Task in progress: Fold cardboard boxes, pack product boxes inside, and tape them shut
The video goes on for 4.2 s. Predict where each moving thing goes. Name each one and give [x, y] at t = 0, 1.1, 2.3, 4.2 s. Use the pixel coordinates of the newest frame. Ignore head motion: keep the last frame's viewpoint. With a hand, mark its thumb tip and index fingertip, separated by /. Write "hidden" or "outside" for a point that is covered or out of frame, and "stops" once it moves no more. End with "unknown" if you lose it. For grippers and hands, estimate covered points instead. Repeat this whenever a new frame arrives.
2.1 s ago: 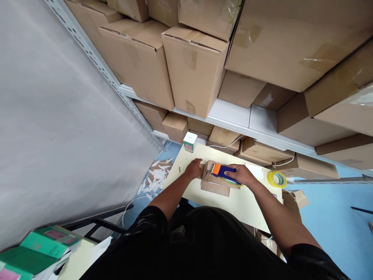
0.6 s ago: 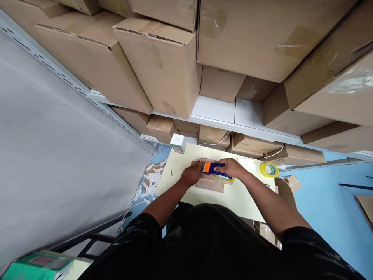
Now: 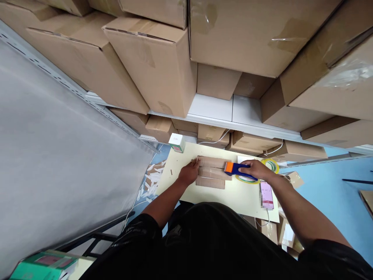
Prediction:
blue and orange tape dispenser: [240, 170] [248, 180] [252, 190] [252, 190]
left hand: [196, 169]/[200, 159] [198, 169]/[202, 158] [202, 168]/[202, 162] [189, 163]/[187, 157]
right hand: [239, 170]/[240, 169] [239, 170]/[242, 176] [231, 176]/[229, 180] [232, 188]/[234, 181]

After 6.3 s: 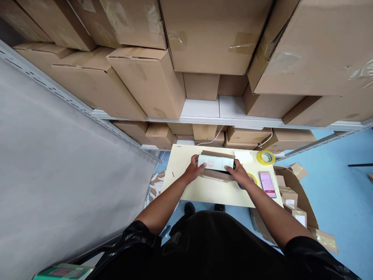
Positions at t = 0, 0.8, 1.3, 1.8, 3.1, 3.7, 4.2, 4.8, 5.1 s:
green and white product box: [216, 163] [215, 167] [215, 169] [215, 169] [208, 168] [214, 161] [187, 151] [186, 162] [185, 165]
left hand: [206, 163]/[200, 156] [203, 167]/[202, 166] [200, 168]/[191, 162] [201, 169]/[195, 159] [204, 181]/[202, 165] [204, 173]/[197, 158] [194, 169]/[184, 157] [186, 171]/[180, 162] [187, 173]/[181, 163]

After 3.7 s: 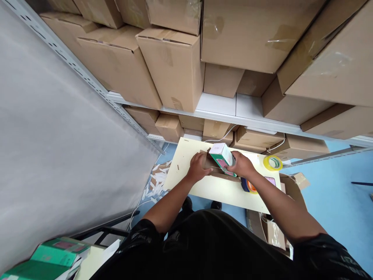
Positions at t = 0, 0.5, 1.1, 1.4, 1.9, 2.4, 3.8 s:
small brown cardboard box: [220, 167] [224, 165] [224, 165] [224, 165] [224, 165] [230, 168] outside
green and white product box: [223, 159] [197, 146] [191, 157] [189, 159] [193, 162] stops
left hand: [211, 170]/[206, 154] [203, 164]/[194, 151] [192, 165]/[187, 156] [192, 168]/[187, 157] [194, 178]/[193, 176] [213, 173]/[207, 172] outside
right hand: [226, 167]/[229, 155] [195, 157]/[203, 150] [231, 182]/[231, 179] [231, 183]/[233, 189] [243, 171]/[241, 171] [243, 176]/[241, 173] outside

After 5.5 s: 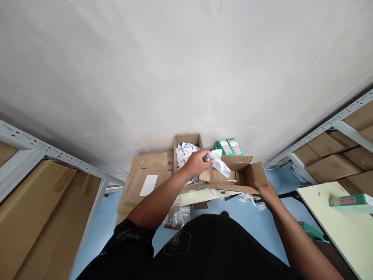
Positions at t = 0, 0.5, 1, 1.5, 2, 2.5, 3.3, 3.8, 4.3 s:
small brown cardboard box: [234, 176] [248, 176] [309, 193] [364, 225] outside outside [366, 234] [361, 228] [363, 230]
green and white product box: [351, 204] [351, 204] [351, 204] [351, 204] [348, 195] [340, 194] [372, 227] [346, 228] [343, 230]
crumpled white paper: [218, 162] [235, 172] [296, 186] [350, 211] [363, 221] [366, 228] [350, 220] hidden hidden
left hand: [213, 161]/[212, 158] [226, 167]/[226, 161] [288, 184]/[286, 171] [352, 184]/[345, 181] [367, 196]/[372, 189] [365, 197]/[369, 189] outside outside/[362, 211] [361, 215]/[355, 212]
right hand: [253, 182]/[253, 181] [264, 188]/[264, 185] [332, 215]/[325, 212] outside outside outside outside outside outside

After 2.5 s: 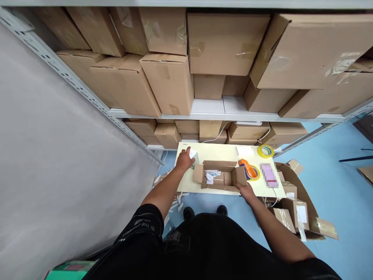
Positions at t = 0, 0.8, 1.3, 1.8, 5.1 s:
small brown cardboard box: [220, 176] [216, 175] [212, 174] [213, 175] outside
green and white product box: [192, 156] [212, 170] [212, 174] [214, 177] outside
left hand: [193, 159]/[189, 148] [203, 162]/[196, 162] [210, 171]/[202, 168] [204, 175]/[201, 173] outside
right hand: [235, 183]/[237, 183] [231, 180]/[231, 180] [227, 180]/[228, 180] [227, 180]/[228, 180] outside

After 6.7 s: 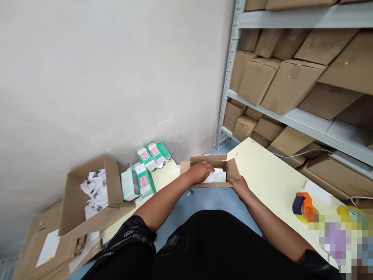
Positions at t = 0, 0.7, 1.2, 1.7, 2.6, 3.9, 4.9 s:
small brown cardboard box: [210, 172] [261, 163] [268, 161] [270, 159] [268, 162] [265, 159] [264, 166]
blue and orange tape dispenser: [305, 208] [305, 208] [305, 208] [305, 208] [300, 204] [272, 159] [271, 161]
green and white product box: [218, 177] [253, 161] [260, 157] hidden hidden hidden hidden
crumpled white paper: [212, 175] [264, 164] [268, 162] [270, 159] hidden hidden hidden
left hand: [210, 175]/[216, 173] [244, 154]/[242, 146] [254, 154]/[256, 149] [256, 155]/[255, 155] [258, 154]/[261, 153] [263, 147]/[264, 151] [251, 154]/[251, 154]
right hand: [229, 179]/[227, 177] [273, 177]/[274, 177] [280, 174]/[279, 177] [275, 171]/[277, 171] [294, 200]/[300, 206] [275, 153]/[282, 162] [272, 153]/[277, 163]

